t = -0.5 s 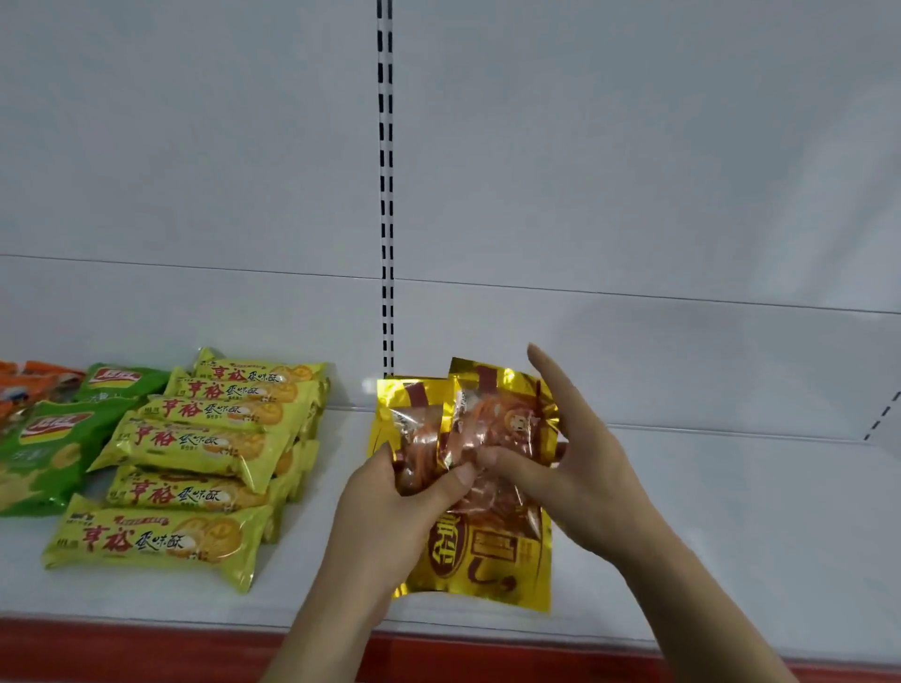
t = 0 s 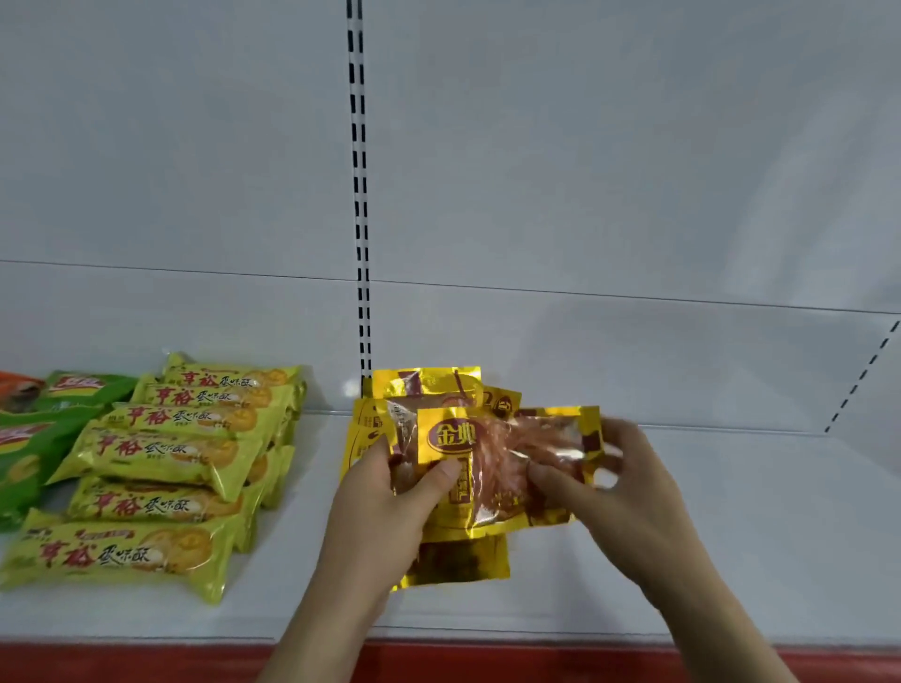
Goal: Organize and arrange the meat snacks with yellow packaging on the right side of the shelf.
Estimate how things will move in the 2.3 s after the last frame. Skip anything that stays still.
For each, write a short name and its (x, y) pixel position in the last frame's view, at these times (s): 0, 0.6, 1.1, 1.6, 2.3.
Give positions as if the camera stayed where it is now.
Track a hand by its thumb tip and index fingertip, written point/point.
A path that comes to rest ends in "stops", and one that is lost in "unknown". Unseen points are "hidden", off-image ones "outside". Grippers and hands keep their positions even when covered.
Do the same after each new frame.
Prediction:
yellow meat snack packet: (507, 469) (522, 464) (489, 473) hidden hidden
yellow meat snack packet: (417, 444) (378, 461) (379, 473) (456, 524) (507, 497)
left hand: (455, 458)/(443, 440) (366, 434)/(375, 429) (370, 448)/(379, 442) (460, 489)/(464, 477) (482, 469)/(450, 428)
right hand: (532, 471)/(566, 422) (539, 428)/(551, 408) (472, 471)/(490, 437) (477, 464)/(453, 380) (533, 482)/(523, 442)

